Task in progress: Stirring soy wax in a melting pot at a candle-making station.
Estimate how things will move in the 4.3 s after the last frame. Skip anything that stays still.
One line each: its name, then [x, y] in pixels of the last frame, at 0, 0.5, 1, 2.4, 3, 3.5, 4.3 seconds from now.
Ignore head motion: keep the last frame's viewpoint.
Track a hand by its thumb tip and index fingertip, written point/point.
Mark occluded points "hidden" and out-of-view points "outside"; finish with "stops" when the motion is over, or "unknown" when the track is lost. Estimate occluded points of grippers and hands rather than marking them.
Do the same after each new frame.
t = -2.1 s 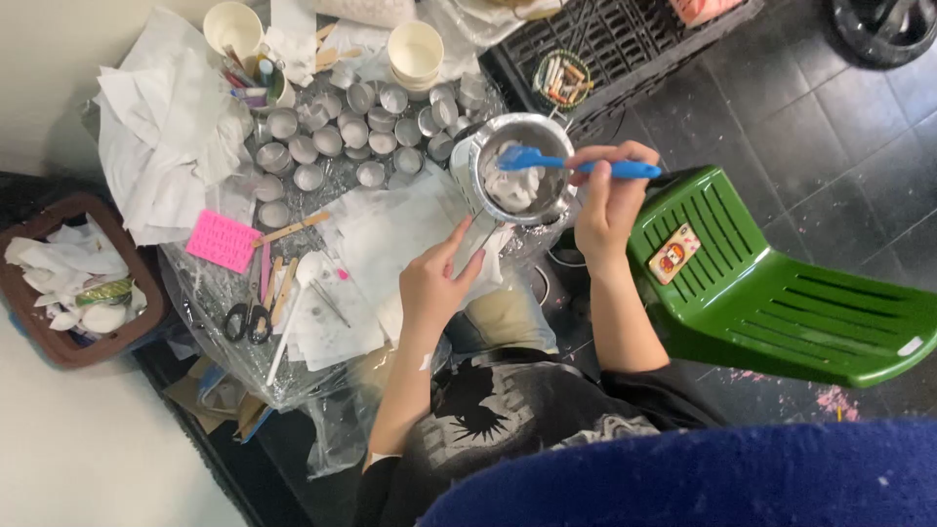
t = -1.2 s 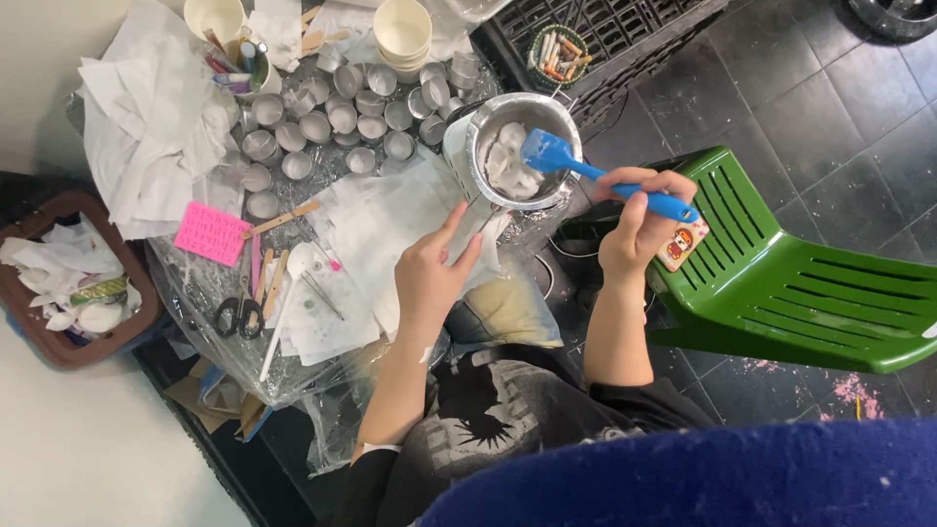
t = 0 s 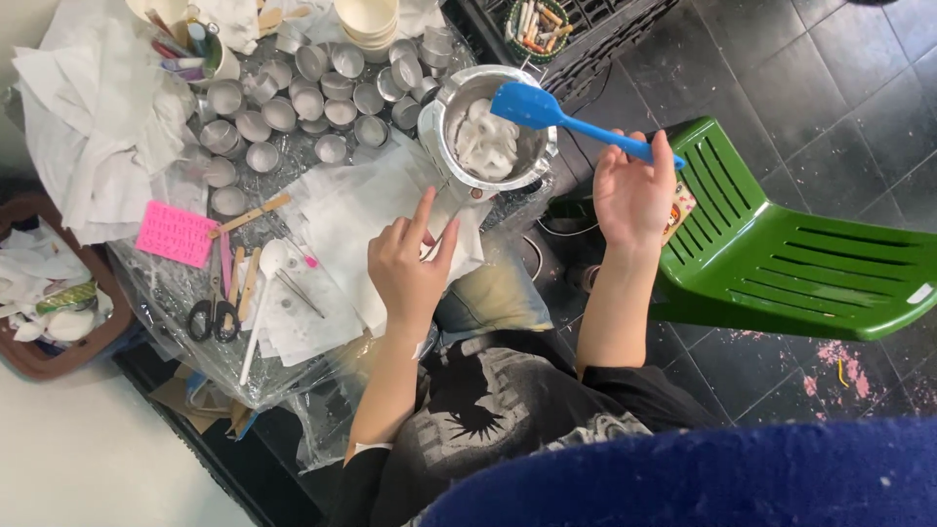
blue silicone spatula: [583, 127] [585, 125] [563, 118] [574, 145] [609, 153] [538, 175] [567, 97]
left hand: [453, 223]/[434, 190] [551, 230]/[554, 210] [576, 218]/[575, 203] [484, 154]/[479, 157] [472, 211]/[446, 169] [475, 232]/[458, 185] [472, 226]/[456, 184]
right hand: [666, 137]/[638, 142] [663, 132]/[637, 131] [626, 117]/[607, 112] [625, 148]/[612, 140] [636, 164]/[637, 144] [550, 159]/[550, 164] [576, 75]/[597, 75]

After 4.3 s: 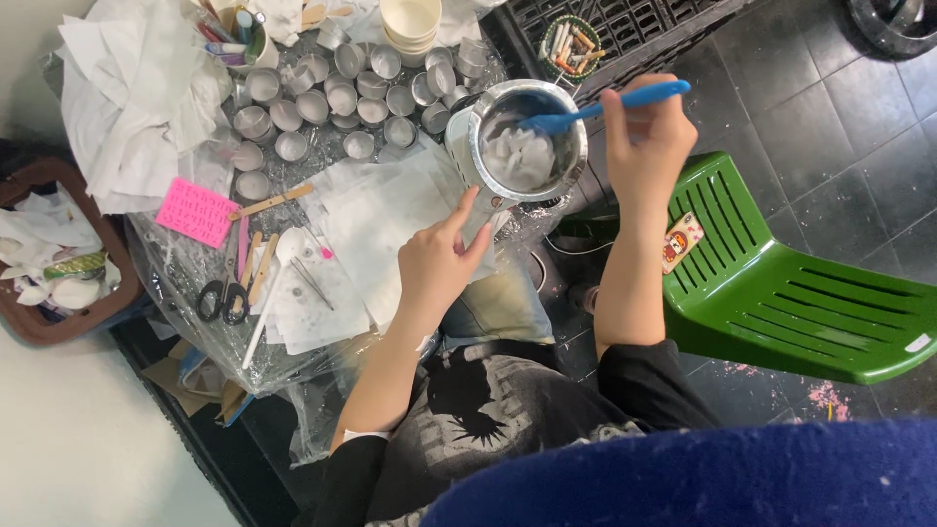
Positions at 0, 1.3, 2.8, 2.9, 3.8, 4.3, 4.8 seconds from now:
blue silicone spatula: [597, 110] [627, 147] [595, 182] [579, 179] [545, 151] [582, 147] [566, 167]
right hand: [609, 89]/[629, 92] [652, 127]/[646, 131] [611, 170]/[626, 156] [593, 167]/[608, 156] [556, 155]/[563, 126] [609, 136]/[622, 120] [583, 149]/[582, 136]

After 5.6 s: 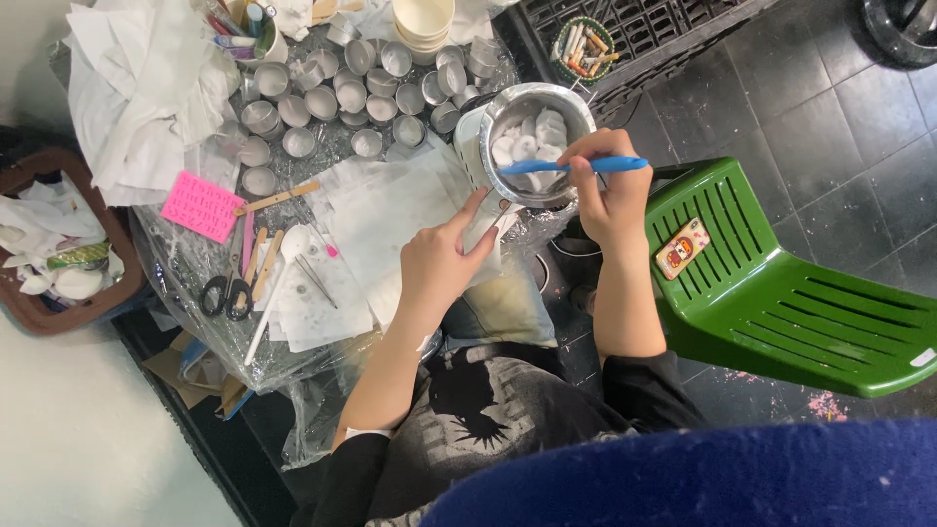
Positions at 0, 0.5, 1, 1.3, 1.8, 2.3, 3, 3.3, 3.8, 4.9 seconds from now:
blue silicone spatula: [570, 165] [584, 154] [586, 127] [563, 149] [614, 134] [595, 152] [583, 133] [597, 122] [614, 142] [596, 165]
right hand: [574, 152]/[580, 154] [597, 138]/[598, 137] [605, 110]/[600, 112] [580, 134]/[574, 138] [623, 122]/[632, 122] [624, 143]/[618, 140] [612, 101]/[606, 112] [603, 110]/[612, 106] [634, 102]/[645, 106] [601, 132]/[600, 147]

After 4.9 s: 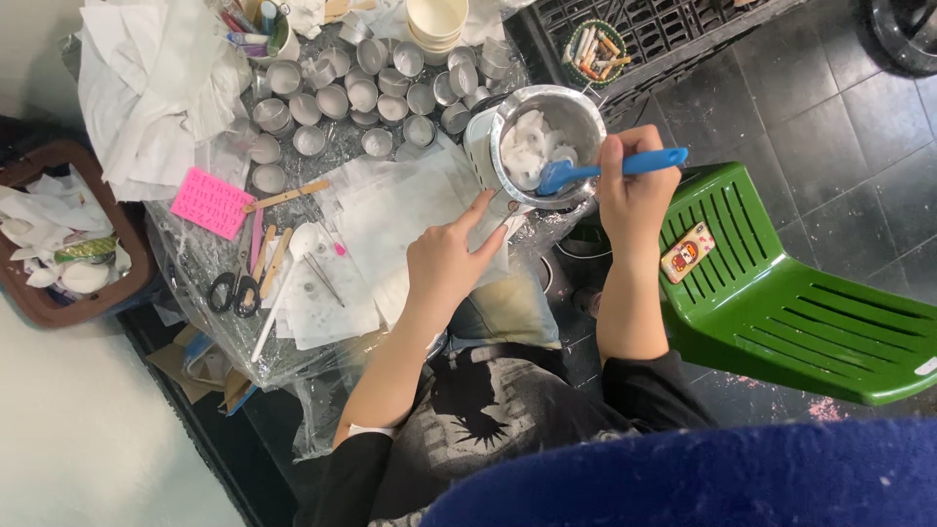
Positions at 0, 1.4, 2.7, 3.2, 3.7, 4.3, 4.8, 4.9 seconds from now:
blue silicone spatula: [606, 168] [617, 163] [605, 136] [627, 147] [572, 160] [594, 141] [574, 147] [577, 151]
right hand: [613, 135]/[611, 151] [641, 164]/[647, 152] [624, 114]/[618, 120] [646, 135]/[654, 135] [575, 154]/[578, 154] [603, 119]/[607, 123] [578, 125]/[582, 135] [581, 129]/[585, 139]

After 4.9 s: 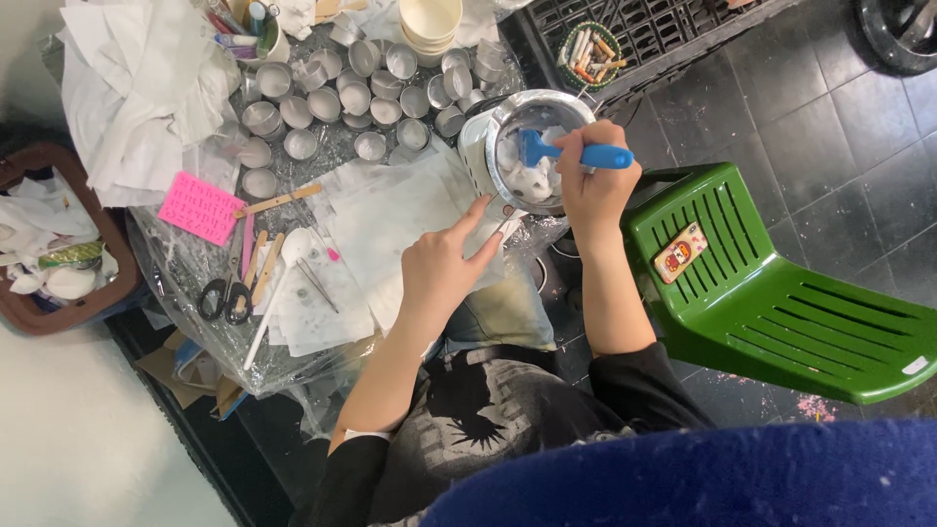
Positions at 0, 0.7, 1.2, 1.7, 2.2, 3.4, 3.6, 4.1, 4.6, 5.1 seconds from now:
blue silicone spatula: [571, 152] [637, 151] [610, 151] [628, 184] [628, 170] [594, 139] [599, 152] [601, 121] [580, 119] [589, 141]
right hand: [574, 129]/[579, 139] [668, 131]/[663, 133] [619, 136]/[620, 137] [645, 170]/[655, 161] [644, 150]/[652, 146] [602, 120]/[616, 122] [591, 122]/[629, 104] [602, 83]/[597, 105] [578, 90]/[569, 111] [582, 125]/[576, 138]

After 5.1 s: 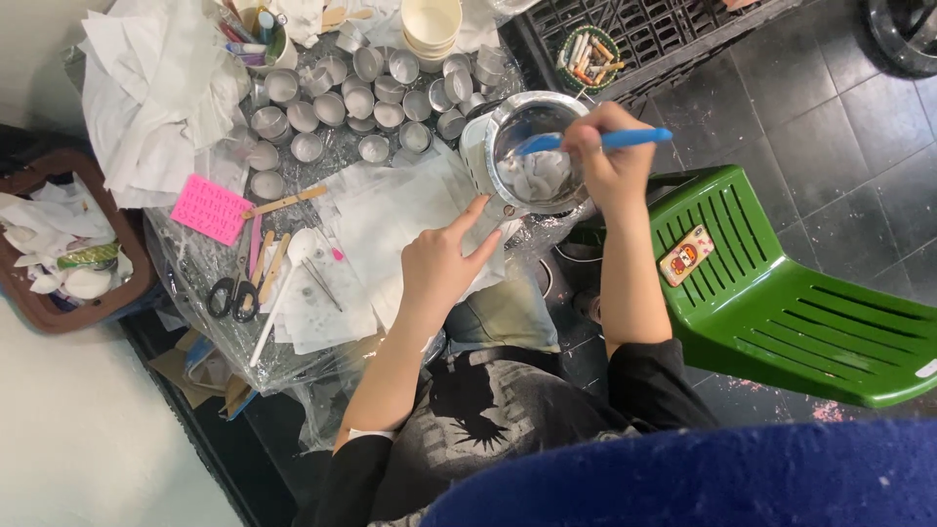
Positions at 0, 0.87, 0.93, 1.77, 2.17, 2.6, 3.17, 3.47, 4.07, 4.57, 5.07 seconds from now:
blue silicone spatula: [589, 141] [628, 166] [642, 177] [623, 166] [628, 178] [630, 176] [583, 183] [589, 176] [570, 160] [591, 141] [580, 137]
right hand: [581, 124]/[576, 138] [653, 147]/[631, 163] [668, 157]/[645, 171] [644, 140]/[627, 159] [672, 166]/[644, 175] [653, 162]/[635, 175] [600, 164]/[588, 178] [614, 158]/[599, 173] [576, 133]/[568, 152] [599, 115]/[591, 127] [596, 125]/[589, 128]

